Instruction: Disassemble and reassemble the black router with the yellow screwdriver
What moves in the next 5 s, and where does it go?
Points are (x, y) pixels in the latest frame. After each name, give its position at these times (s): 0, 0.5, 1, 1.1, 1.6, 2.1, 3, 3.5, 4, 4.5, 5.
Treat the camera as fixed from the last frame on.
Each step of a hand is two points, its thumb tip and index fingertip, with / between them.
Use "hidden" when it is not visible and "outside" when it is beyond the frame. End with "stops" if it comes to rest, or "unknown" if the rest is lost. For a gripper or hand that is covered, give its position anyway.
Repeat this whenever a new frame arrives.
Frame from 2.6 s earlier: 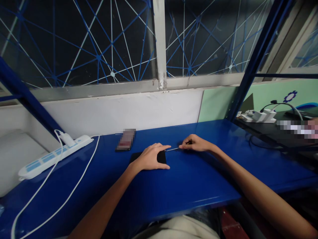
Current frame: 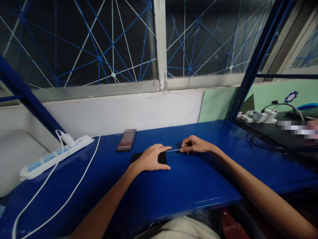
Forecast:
yellow and black screwdriver: (181, 149) (181, 150) (180, 149) (180, 150) (181, 150) (180, 149) (190, 146) (188, 146) (183, 148) stops
left hand: (171, 170)/(172, 148) (171, 170)/(172, 148) (171, 170)/(172, 148) (171, 169)/(173, 148) (171, 170)/(172, 148) (170, 170)/(172, 148) (170, 168)/(171, 147) (170, 165)/(171, 147) (170, 155)/(169, 152) (170, 157)/(169, 156) (167, 154)/(169, 155)
right hand: (182, 152)/(184, 153) (181, 155)/(183, 149) (180, 150)/(183, 153) (180, 149)/(185, 154) (181, 155)/(182, 150) (179, 149)/(185, 154) (188, 145)/(197, 148) (186, 145)/(194, 149) (181, 147)/(188, 152) stops

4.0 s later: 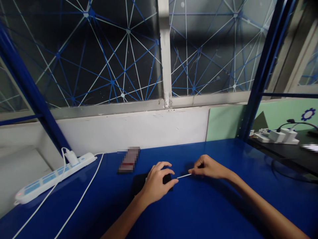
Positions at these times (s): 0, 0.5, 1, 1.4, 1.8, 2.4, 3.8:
left hand: (177, 181)/(176, 177) (177, 184)/(176, 183) (174, 179)/(176, 181) (174, 179)/(176, 180) (174, 177)/(178, 180) (175, 178)/(178, 180) (178, 193)/(178, 171)
right hand: (190, 172)/(199, 179) (188, 173)/(197, 180) (188, 171)/(198, 178) (189, 171)/(201, 177) (189, 172)/(201, 177) (189, 172)/(200, 177) (196, 188)/(196, 177)

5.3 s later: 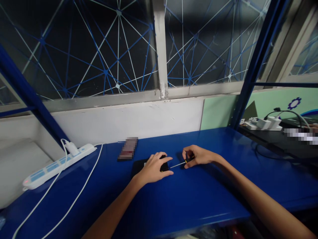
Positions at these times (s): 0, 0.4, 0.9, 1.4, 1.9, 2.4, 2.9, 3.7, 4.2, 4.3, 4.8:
right hand: (186, 170)/(185, 161) (183, 162)/(189, 166) (185, 169)/(184, 164) (184, 163)/(188, 167) (186, 170)/(184, 164) (183, 162)/(189, 168) (186, 170)/(188, 163) (187, 171)/(187, 163) (183, 162)/(189, 167) (184, 167)/(185, 165) (185, 165)/(189, 165)

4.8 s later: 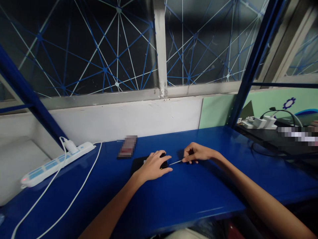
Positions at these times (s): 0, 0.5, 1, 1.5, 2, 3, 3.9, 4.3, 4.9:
left hand: (172, 170)/(172, 157) (173, 170)/(172, 158) (172, 170)/(172, 157) (172, 169)/(172, 157) (172, 170)/(172, 156) (173, 176)/(172, 152) stops
right hand: (184, 162)/(187, 163) (185, 167)/(185, 161) (182, 160)/(189, 164) (184, 165)/(186, 160) (182, 159)/(189, 164) (181, 157)/(183, 161) (181, 154)/(186, 160) (181, 160)/(184, 159) (182, 154)/(188, 159)

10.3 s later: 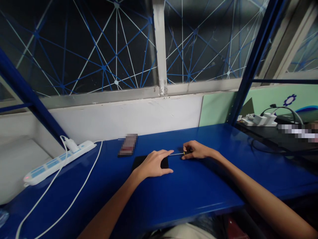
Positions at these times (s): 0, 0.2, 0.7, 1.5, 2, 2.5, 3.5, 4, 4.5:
yellow and black screwdriver: (184, 153) (183, 153) (184, 153) (184, 153) (185, 151) (186, 151) (188, 145) (187, 158) (187, 159)
right hand: (183, 159)/(186, 154) (182, 156)/(184, 154) (184, 159)/(186, 153) (184, 159)/(187, 154) (186, 156)/(189, 152) (186, 156)/(189, 152) (187, 150)/(191, 149) (189, 162)/(193, 164) (189, 163)/(192, 166)

